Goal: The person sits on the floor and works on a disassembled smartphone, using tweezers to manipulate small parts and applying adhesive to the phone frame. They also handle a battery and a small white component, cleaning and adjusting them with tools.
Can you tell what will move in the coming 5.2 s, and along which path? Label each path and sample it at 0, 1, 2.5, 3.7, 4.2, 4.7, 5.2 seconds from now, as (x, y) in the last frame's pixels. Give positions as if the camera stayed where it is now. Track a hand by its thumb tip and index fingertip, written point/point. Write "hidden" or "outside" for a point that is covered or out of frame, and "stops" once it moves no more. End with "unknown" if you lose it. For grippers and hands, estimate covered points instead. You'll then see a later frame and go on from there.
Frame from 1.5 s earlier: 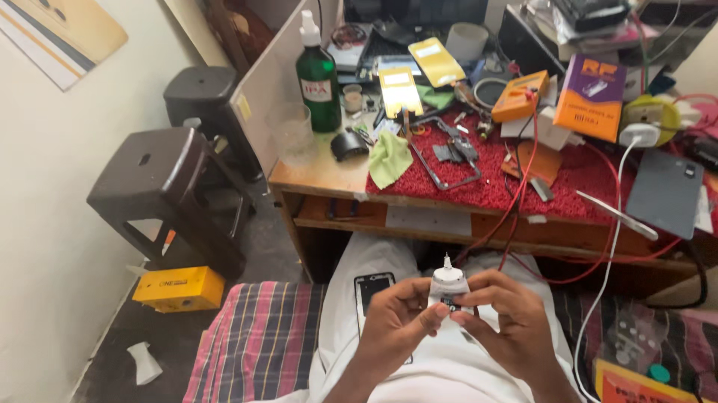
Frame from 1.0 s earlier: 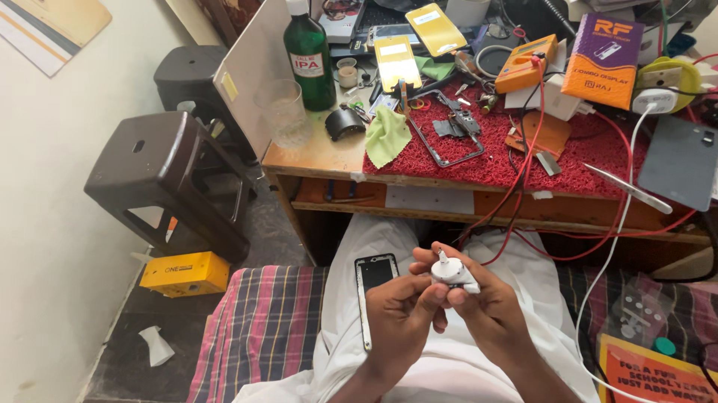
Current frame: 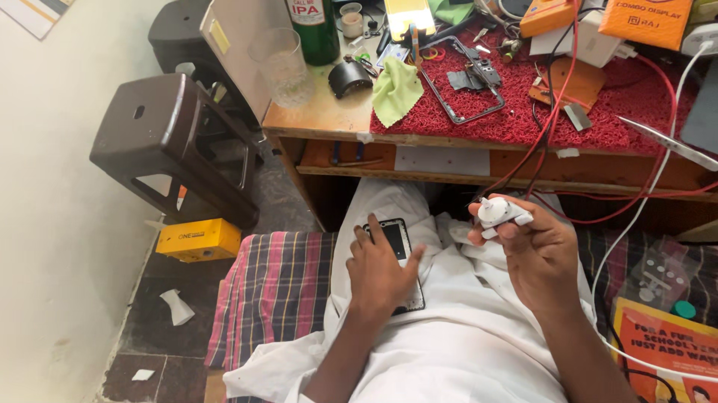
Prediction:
white glue tube: (499, 215) (492, 233) (547, 250) (554, 246) stops
silver and black phone frame: (398, 257) (397, 272) (438, 325) (453, 340) stops
left hand: (421, 251)/(368, 219) (336, 203)/(403, 192) (455, 287)/(454, 232) (407, 229)/(481, 237) (413, 235)/(496, 257) (417, 238)/(496, 259) (416, 235)/(509, 249)
right hand: (509, 229)/(493, 203) (497, 248)/(489, 218) (556, 277)/(550, 226) (576, 246)/(563, 235) (573, 246)/(568, 247) (575, 248)/(571, 247) (580, 245)/(576, 254)

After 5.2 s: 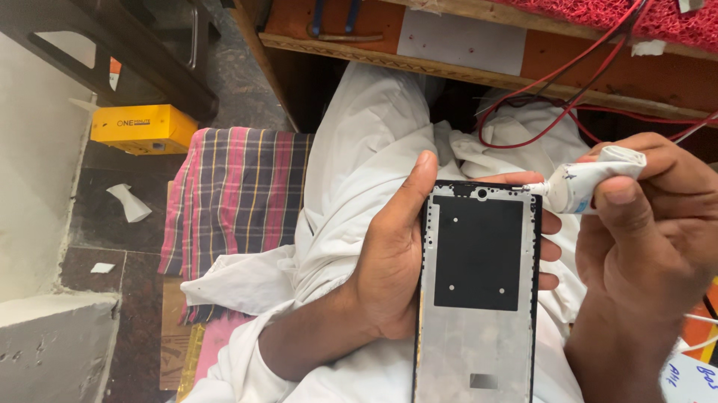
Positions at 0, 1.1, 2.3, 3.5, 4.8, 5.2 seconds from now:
white glue tube: (586, 182) (593, 163) (587, 217) (601, 234) (567, 206) hidden
silver and black phone frame: (478, 305) (476, 300) (456, 275) (458, 286) (349, 194) (349, 194)
left hand: (423, 156)/(533, 183) (420, 157)/(519, 190) (426, 165)/(509, 187) (423, 166)/(512, 192) (383, 68)/(367, 65) outside
right hand: (619, 186)/(607, 194) (626, 164)/(602, 127) (606, 166)/(589, 197) (661, 190)/(621, 224) (601, 148)/(585, 186) (586, 176)/(566, 197)

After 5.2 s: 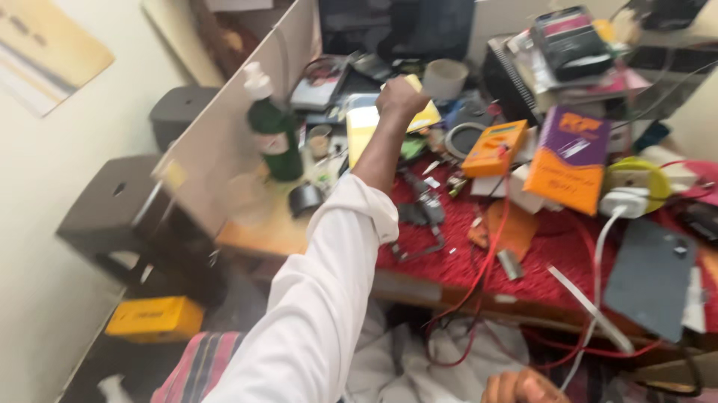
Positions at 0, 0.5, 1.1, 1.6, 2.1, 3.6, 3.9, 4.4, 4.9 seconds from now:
cracked phone display with yellow back: (421, 106) (415, 94) (482, 154) (473, 313) (480, 347) (432, 310) (424, 308) (394, 208) (421, 146)
left hand: (438, 84)/(413, 86) (422, 91)/(413, 92) (441, 216)/(451, 197) (433, 351)/(449, 335) (423, 372)/(449, 359) (390, 298)/(426, 276) (376, 279)/(415, 254) (340, 211)/(374, 188) (463, 144)/(431, 139)
right hand: (537, 381)/(529, 402) (530, 364)/(520, 372) (538, 322)/(525, 312) (516, 362)/(524, 365) outside/(510, 378) (413, 389)/outside (466, 386)/outside (458, 360)/(451, 374) (458, 352)/(464, 368)

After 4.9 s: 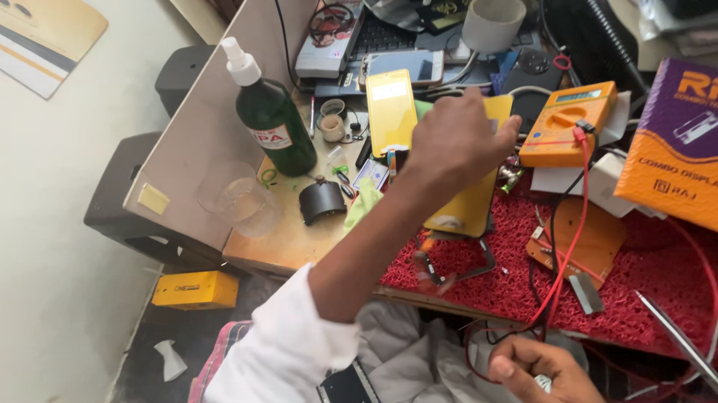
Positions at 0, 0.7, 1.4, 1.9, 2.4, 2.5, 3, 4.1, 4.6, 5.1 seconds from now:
white glue tube: (543, 384) (537, 397) hidden hidden hidden hidden hidden outside outside outside
silver and black phone frame: (350, 390) (350, 390) (350, 390) (350, 390) hidden hidden hidden outside outside (370, 329)
phone display with JRC Power film: (392, 112) (395, 105) (447, 116) (479, 165) (462, 285) (463, 292) (459, 300) outside outside outside
left hand: (518, 123)/(475, 114) (427, 108)/(368, 85) (457, 162)/(425, 78) (497, 216)/(458, 125) (404, 304)/(484, 215) (403, 301)/(473, 227) (395, 304)/(454, 253) (344, 370)/(354, 356) (334, 369)/(351, 347) (333, 376)/(355, 351)
right hand: (499, 358)/(505, 371) (490, 373)/(500, 389) (483, 373)/(493, 387) (482, 376)/(498, 391) (485, 353)/(493, 363) (485, 351)/(492, 360) (495, 346)/(491, 346) outside outside outside

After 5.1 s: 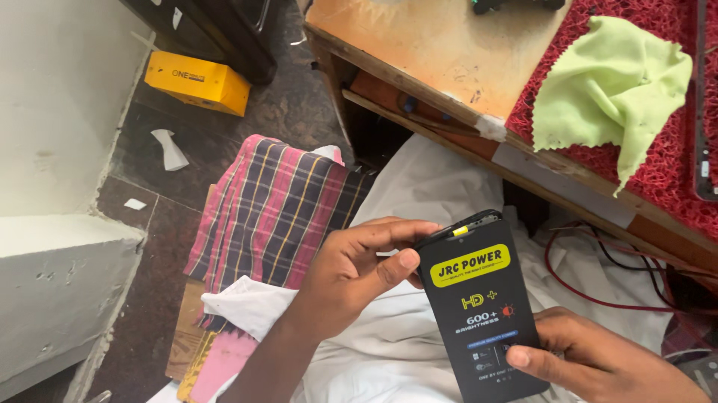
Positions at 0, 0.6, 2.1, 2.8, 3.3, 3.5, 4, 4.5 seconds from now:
white glue tube: (550, 347) (543, 340) (560, 329) (566, 358) hidden hidden hidden hidden
silver and black phone frame: (477, 218) (430, 306) hidden hidden hidden hidden hidden hidden
phone display with JRC Power film: (484, 317) (474, 298) (471, 259) (479, 279) (506, 309) (509, 317) (521, 326) (536, 328)
left hand: (413, 257)/(436, 232) (411, 238)/(437, 228) (425, 210)/(433, 188) (452, 229)/(452, 192) (491, 267)/(484, 247) (496, 277)/(486, 261) (515, 310)/(506, 287) (518, 331)/(520, 316)
right hand: (518, 353)/(524, 350) (494, 339)/(504, 354) (515, 322)/(532, 332) (532, 355)/(522, 334) (545, 359)/(517, 336) (542, 355)/(520, 337) (553, 350)/(529, 340) (563, 338)/(541, 330)

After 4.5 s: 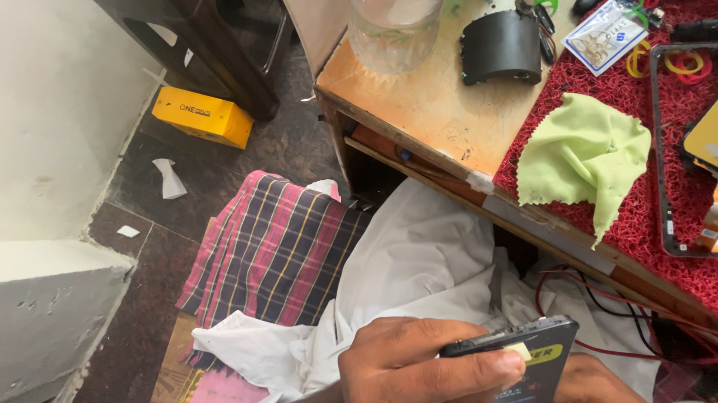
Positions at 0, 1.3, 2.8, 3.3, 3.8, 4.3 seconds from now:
white glue tube: hidden hidden hidden hidden (642, 252) (613, 377)
phone display with JRC Power film: (527, 369) (416, 295) (616, 85) (573, 91) (611, 100) (611, 100)
left hand: (509, 373)/(510, 358) (370, 245)/(384, 236) unknown
right hand: (556, 379)/(534, 370) (416, 367)/(461, 337) (619, 109)/(626, 138) (570, 119)/(624, 146) (712, 177)/(644, 226) (717, 325)/(627, 360)

